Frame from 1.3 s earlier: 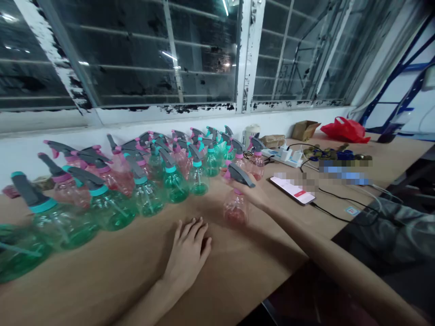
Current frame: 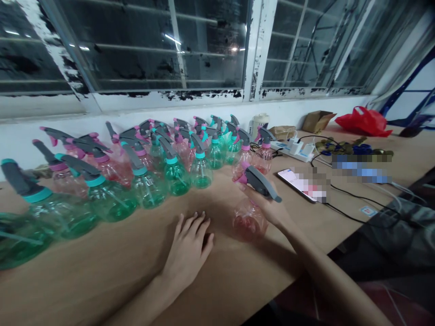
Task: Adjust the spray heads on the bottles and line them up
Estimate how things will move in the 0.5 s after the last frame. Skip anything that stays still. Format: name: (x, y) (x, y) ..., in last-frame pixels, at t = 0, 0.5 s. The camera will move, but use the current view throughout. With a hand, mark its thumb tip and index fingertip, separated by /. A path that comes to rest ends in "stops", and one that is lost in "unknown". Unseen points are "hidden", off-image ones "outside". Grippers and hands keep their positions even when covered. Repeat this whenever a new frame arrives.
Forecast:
pink spray bottle with grey head: (251, 210) (256, 233)
right hand: (240, 188)/(246, 191) (243, 217)/(238, 196)

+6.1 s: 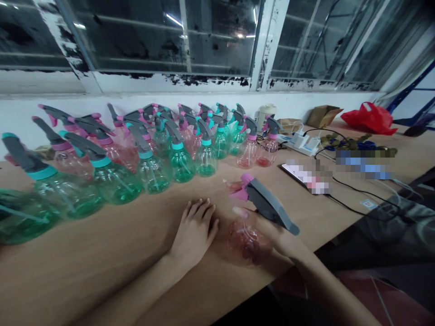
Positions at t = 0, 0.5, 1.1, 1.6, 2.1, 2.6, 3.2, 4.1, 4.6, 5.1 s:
pink spray bottle with grey head: hidden hidden (257, 231) (255, 233) (241, 172) (229, 154) (228, 150) stops
pink spray bottle with grey head: (248, 148) (248, 148) (248, 148) (248, 148) (248, 148) (248, 148) (248, 148) (248, 148) (248, 145) (258, 157)

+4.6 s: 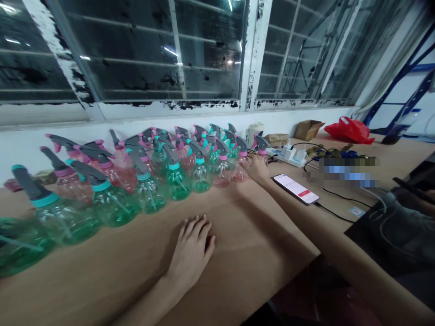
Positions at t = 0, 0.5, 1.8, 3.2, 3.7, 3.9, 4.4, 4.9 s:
pink spray bottle with grey head: (241, 162) (249, 173) (229, 234) (260, 235) (253, 242) (255, 245) (253, 242) (249, 244)
left hand: (211, 236)/(213, 225) (211, 236)/(212, 224) (230, 262)/(224, 226) (225, 248)/(221, 226) (225, 247)/(219, 223) (222, 246)/(219, 221) (219, 243)/(216, 223) (217, 242)/(217, 223)
right hand: (241, 162)/(247, 156) (247, 173)/(252, 167) (215, 242)/(209, 207) (248, 218)/(240, 213) (242, 229)/(232, 220) (238, 226)/(235, 223) (239, 229)/(237, 221) (234, 225)/(234, 224)

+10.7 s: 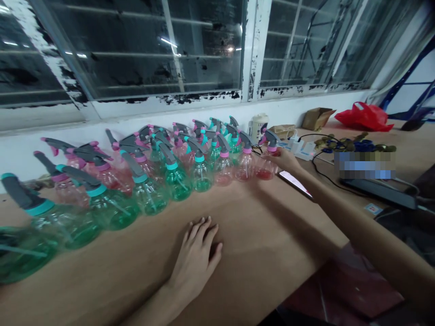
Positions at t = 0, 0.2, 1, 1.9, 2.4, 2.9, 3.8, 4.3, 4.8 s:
pink spray bottle with grey head: (267, 158) (271, 168) hidden (252, 239) (252, 247) (249, 252) (241, 247) (240, 245) (240, 252)
right hand: (263, 156)/(266, 155) (267, 166)/(271, 162) unknown

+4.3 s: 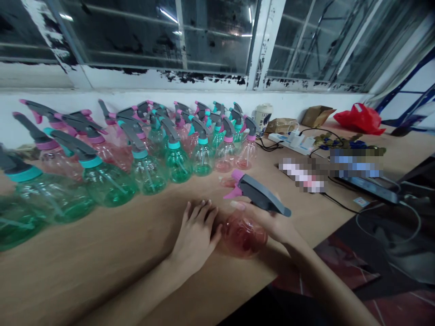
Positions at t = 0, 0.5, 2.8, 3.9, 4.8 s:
pink spray bottle with grey head: (247, 219) (250, 222) (255, 222) (273, 155) (263, 145)
right hand: (236, 205)/(233, 200) (231, 206)/(232, 206) (270, 253)/(243, 178) (273, 149)/(275, 150) (262, 138)/(263, 139)

